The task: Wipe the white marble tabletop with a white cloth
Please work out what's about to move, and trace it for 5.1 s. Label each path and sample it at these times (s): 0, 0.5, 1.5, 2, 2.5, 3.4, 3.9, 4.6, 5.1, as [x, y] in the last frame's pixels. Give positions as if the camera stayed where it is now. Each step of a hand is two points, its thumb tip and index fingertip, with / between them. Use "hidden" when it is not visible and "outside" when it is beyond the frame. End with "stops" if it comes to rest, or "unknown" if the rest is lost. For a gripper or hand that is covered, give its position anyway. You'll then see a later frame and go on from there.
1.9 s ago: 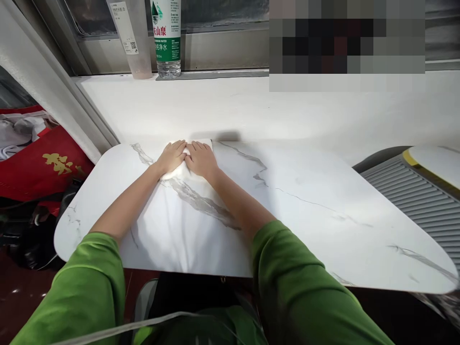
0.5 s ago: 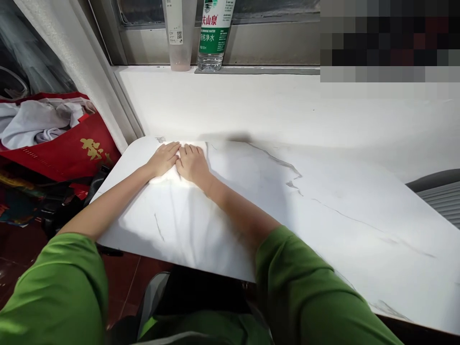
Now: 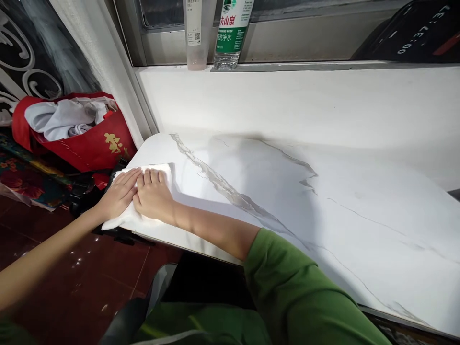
white cloth: [138, 196] [169, 147] [180, 190] [206, 149] [229, 209] [257, 151] [313, 240] [289, 160] [362, 233]
left hand: [135, 188]/[144, 173] [166, 141]/[171, 135] [177, 186]/[181, 171] [204, 142]/[208, 135] [230, 203]/[231, 184] [254, 144]/[256, 137] [318, 234]/[316, 204] [291, 149]/[293, 142] [381, 230]/[363, 200]
right hand: [134, 193]/[141, 174] [168, 142]/[170, 136] [180, 191]/[180, 173] [209, 145]/[205, 137] [233, 208]/[226, 187] [260, 148]/[253, 140] [324, 240]/[312, 209] [295, 154]/[284, 145] [379, 233]/[356, 204]

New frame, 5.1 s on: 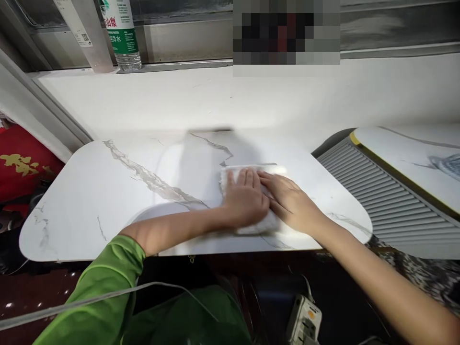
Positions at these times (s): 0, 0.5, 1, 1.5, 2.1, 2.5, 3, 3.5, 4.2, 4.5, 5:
white cloth: [257, 198] [300, 183] [260, 144] [257, 178] [230, 168] [221, 145] [212, 206] [193, 169] [185, 176] [173, 225] [164, 161]
left hand: [265, 193]/[256, 173] [300, 175]/[292, 159] [264, 133]/[262, 126] [258, 170]/[257, 156] [229, 159]/[230, 148] [219, 139]/[220, 131] [212, 200]/[215, 180] [191, 161]/[194, 150] [181, 169]/[185, 157] [171, 217]/[176, 197] [161, 157]/[165, 146]
right hand: [264, 196]/[251, 177] [308, 175]/[288, 165] [268, 135]/[257, 128] [264, 172]/[256, 159] [234, 159]/[226, 152] [225, 138]/[218, 133] [216, 202]/[211, 184] [194, 164]/[191, 154] [185, 172]/[182, 160] [174, 223]/[168, 203] [164, 160]/[161, 151]

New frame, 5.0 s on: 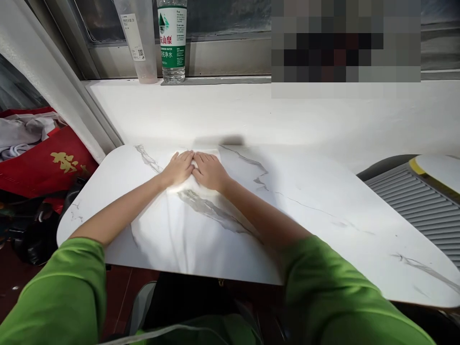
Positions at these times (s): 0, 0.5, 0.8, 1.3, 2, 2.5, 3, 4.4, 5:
white cloth: [193, 170] [190, 168] [179, 222] [167, 182] [154, 192] [101, 219] [144, 162] [190, 160] [197, 175]
left hand: [191, 165]/[195, 154] [187, 164]/[192, 153] [176, 211]/[181, 192] [166, 176]/[171, 164] [150, 187]/[157, 173] [98, 207]/[110, 188] [141, 156]/[146, 147] [188, 156]/[191, 146] [193, 172]/[195, 160]
right hand: [195, 168]/[191, 159] [191, 166]/[191, 157] [177, 217]/[179, 196] [167, 179]/[167, 169] [152, 191]/[155, 176] [96, 214]/[105, 191] [143, 158]/[144, 150] [191, 158]/[187, 152] [198, 174]/[193, 165]

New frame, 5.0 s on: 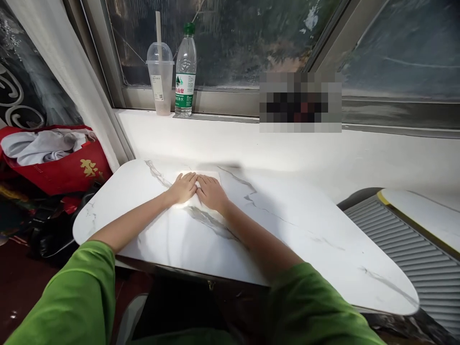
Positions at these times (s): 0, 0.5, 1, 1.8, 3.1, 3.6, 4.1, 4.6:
white cloth: [197, 190] [218, 231] [219, 182] [270, 226] [339, 245] [291, 187] [284, 229] [263, 205]
left hand: [194, 186]/[197, 176] [216, 224]/[219, 208] [217, 176]/[220, 170] [272, 217]/[270, 202] [341, 233]/[335, 217] [292, 177]/[290, 171] [286, 223]/[285, 207] [266, 197]/[265, 187]
right hand: [198, 188]/[195, 181] [220, 227]/[214, 215] [221, 179]/[215, 174] [276, 221]/[263, 208] [348, 238]/[326, 218] [296, 182]/[286, 175] [290, 228]/[282, 211] [269, 201]/[260, 191]

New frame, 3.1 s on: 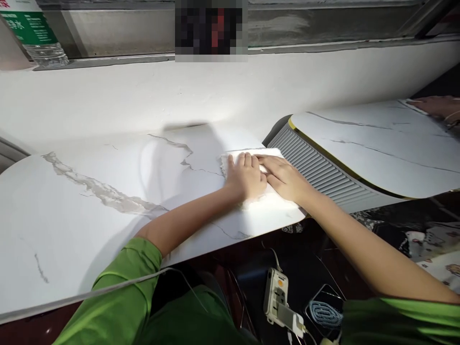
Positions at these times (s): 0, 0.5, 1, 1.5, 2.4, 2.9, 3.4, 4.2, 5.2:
white cloth: [259, 182] [221, 139] [216, 188] [198, 168] [180, 215] [156, 169] [150, 168] [130, 186] [104, 235]
left hand: [259, 172]/[254, 157] [219, 129]/[217, 123] [216, 181]/[215, 164] [196, 160]/[197, 148] [178, 205]/[182, 185] [151, 164]/[155, 152] [145, 164]/[150, 152] [125, 181]/[130, 165] [98, 228]/[105, 203]
right hand: [264, 174]/[248, 162] [224, 133]/[215, 128] [220, 185]/[213, 170] [200, 163]/[192, 154] [181, 209]/[175, 191] [157, 164]/[151, 158] [150, 165]/[146, 156] [128, 182]/[123, 170] [100, 233]/[96, 211]

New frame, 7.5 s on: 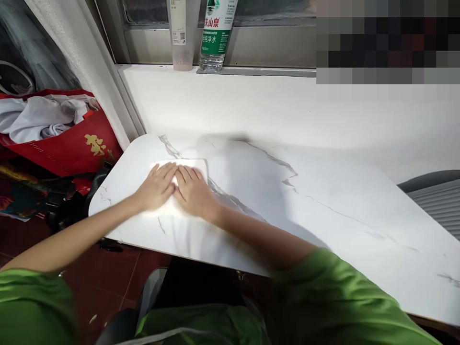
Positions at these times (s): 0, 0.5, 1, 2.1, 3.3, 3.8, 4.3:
white cloth: [175, 187] [196, 182] [211, 153] [241, 160] [265, 183] [264, 157] [327, 250]
left hand: [173, 183]/[179, 168] [193, 177]/[198, 164] [209, 146]/[212, 137] [239, 153]/[245, 146] [265, 173]/[265, 158] [263, 150]/[267, 141] [337, 245]/[326, 213]
right hand: [174, 187]/[174, 172] [198, 180]/[192, 172] [213, 150]/[207, 143] [243, 157]/[235, 151] [269, 177]/[257, 162] [268, 152]/[258, 144] [338, 248]/[322, 214]

